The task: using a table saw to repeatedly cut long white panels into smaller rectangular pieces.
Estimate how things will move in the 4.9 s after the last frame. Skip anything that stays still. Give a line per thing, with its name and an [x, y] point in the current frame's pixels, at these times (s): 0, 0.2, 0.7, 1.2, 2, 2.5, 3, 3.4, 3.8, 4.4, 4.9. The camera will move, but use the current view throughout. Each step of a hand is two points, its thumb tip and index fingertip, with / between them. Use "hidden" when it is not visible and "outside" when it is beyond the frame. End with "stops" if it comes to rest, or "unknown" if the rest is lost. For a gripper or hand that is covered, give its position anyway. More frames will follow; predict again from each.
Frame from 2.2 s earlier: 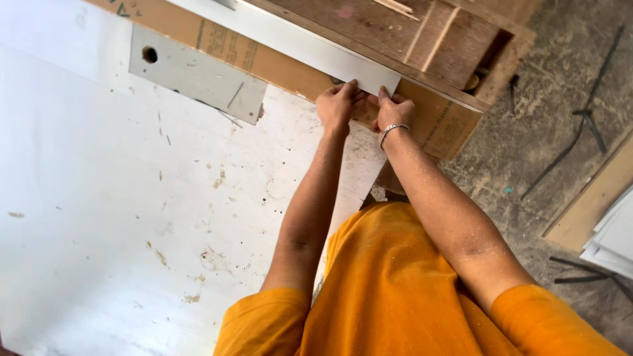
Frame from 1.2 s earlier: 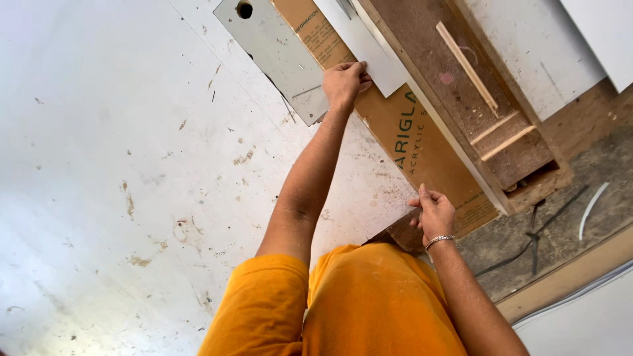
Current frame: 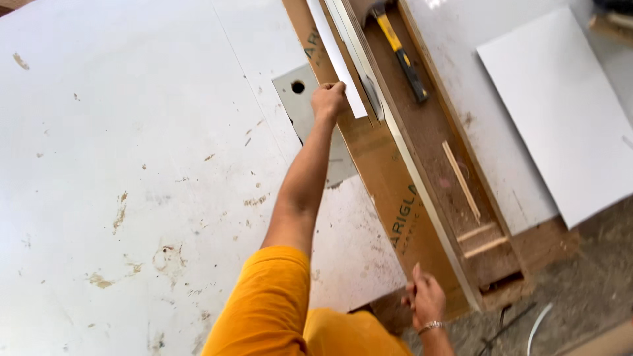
long narrow white strip: [333, 51] [346, 116] [387, 250] [447, 272] [439, 238] [427, 214] [415, 190] [404, 167] [395, 148] [384, 129] [371, 102]
left hand: [343, 92]/[345, 99] [360, 174]/[360, 180] [372, 216]/[369, 215] [424, 238]/[416, 228] [418, 223]/[423, 216] [417, 216]/[416, 202] [419, 215]/[410, 190] [413, 217]/[410, 193] [408, 213]/[405, 188] [405, 203]/[400, 179] [402, 185]/[392, 163]
right hand: [416, 267]/[409, 278] [411, 262]/[398, 263] [422, 349]/[425, 347] [485, 355]/outside [476, 317]/[472, 320] [460, 292]/[457, 297] [443, 263]/[438, 270] [433, 239]/[425, 244] [425, 221]/[418, 227] [417, 213]/[418, 221] [402, 184]/[403, 193]

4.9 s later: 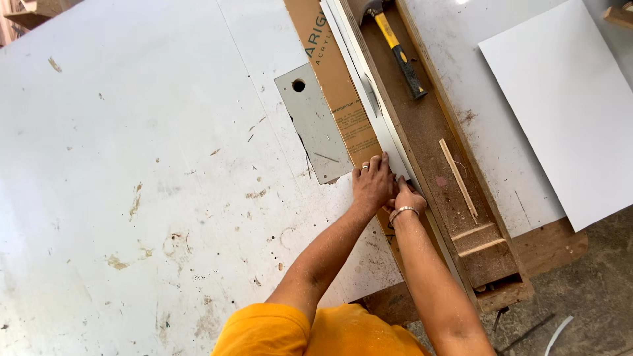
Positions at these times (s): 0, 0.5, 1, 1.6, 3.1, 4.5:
long narrow white strip: [364, 96] [361, 86] [363, 81] [355, 74] [317, 57] [441, 255]
left hand: [394, 177]/[385, 155] [391, 169]/[381, 148] [388, 162]/[385, 161] [377, 147]/[376, 146] [331, 102]/[319, 101] [442, 259]/[425, 226]
right hand: [394, 176]/[396, 185] [396, 178]/[394, 174] [395, 168]/[391, 163] [396, 164]/[393, 152] [486, 239]/[490, 234] [480, 344]/[478, 344]

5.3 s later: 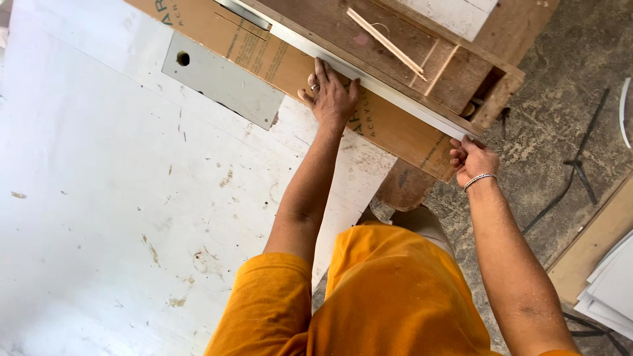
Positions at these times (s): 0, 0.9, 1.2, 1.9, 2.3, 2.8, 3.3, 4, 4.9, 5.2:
long narrow white strip: [368, 82] [346, 74] [347, 76] [324, 64] [299, 49] [282, 37] [274, 34] [256, 24] [245, 14] [246, 15]
thin wooden push stick: [386, 44] [386, 44] [386, 44] [386, 44] [386, 44] [386, 44] [386, 44] [386, 44] [385, 49] [330, 62]
left hand: [358, 79]/[322, 62] [395, 112]/[367, 85] [425, 126]/[373, 90] [407, 110]/[358, 79] [378, 95]/[343, 71] [354, 86]/[331, 70] [333, 75]/[318, 69] [301, 59]/[301, 67] [287, 47]/[284, 65] [286, 47]/[282, 62]
right hand: [462, 137]/[463, 141] [427, 133]/[431, 137] [453, 202]/[456, 203] [454, 205]/[454, 203] [448, 205]/[448, 202] [441, 194]/[444, 193] [435, 188]/[438, 187] [431, 180]/[431, 179] [401, 68]/[415, 63] [359, 76]/[360, 73]

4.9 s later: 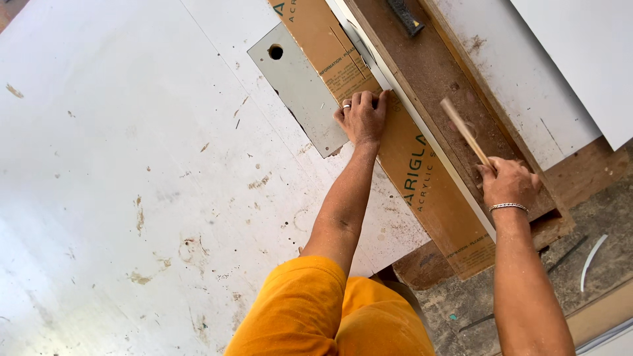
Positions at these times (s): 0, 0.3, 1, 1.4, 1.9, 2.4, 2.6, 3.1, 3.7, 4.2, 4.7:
long narrow white strip: [354, 38] [355, 39] [350, 30] outside outside stops
thin wooden push stick: [469, 137] [422, 128] [402, 92] [368, 6] [487, 159] [473, 167] stops
large rectangular white panel: [586, 54] [586, 54] [586, 54] [586, 54] [586, 54] outside outside outside outside [463, 337] [479, 313]
left hand: [386, 93]/[373, 106] [385, 92]/[374, 103] [358, 126]/[350, 135] [346, 155]/[344, 164] [352, 154]/[351, 168] [417, 263]/[416, 269] [453, 292]/[452, 297] [485, 280]/[477, 277] [458, 272]/[471, 246] [364, 258]/[363, 249] [375, 244]/[365, 238]
right hand: [477, 162]/[489, 164] [445, 156]/[446, 153] [415, 110]/[419, 116] [388, 25]/[392, 31] [525, 180]/[543, 170] [620, 122]/[615, 142] [628, 127]/[624, 139] outside outside outside/[435, 342] [454, 344]/[446, 343]

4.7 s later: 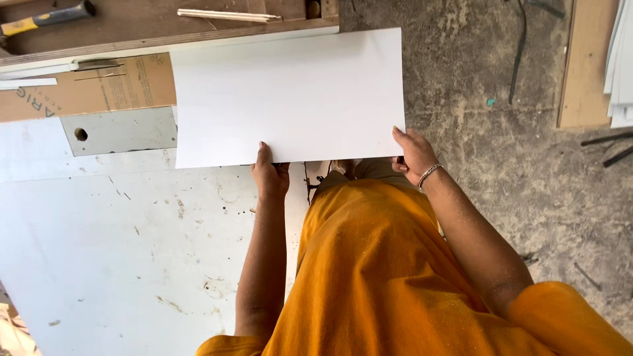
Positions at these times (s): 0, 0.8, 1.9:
large rectangular white panel: [289, 99] [271, 96] [217, 98]
left hand: [262, 147]/[262, 151] [236, 147]/[240, 149] [203, 156]/[211, 161]
right hand: [395, 130]/[394, 136] [367, 129]/[368, 134] [282, 135]/[283, 143]

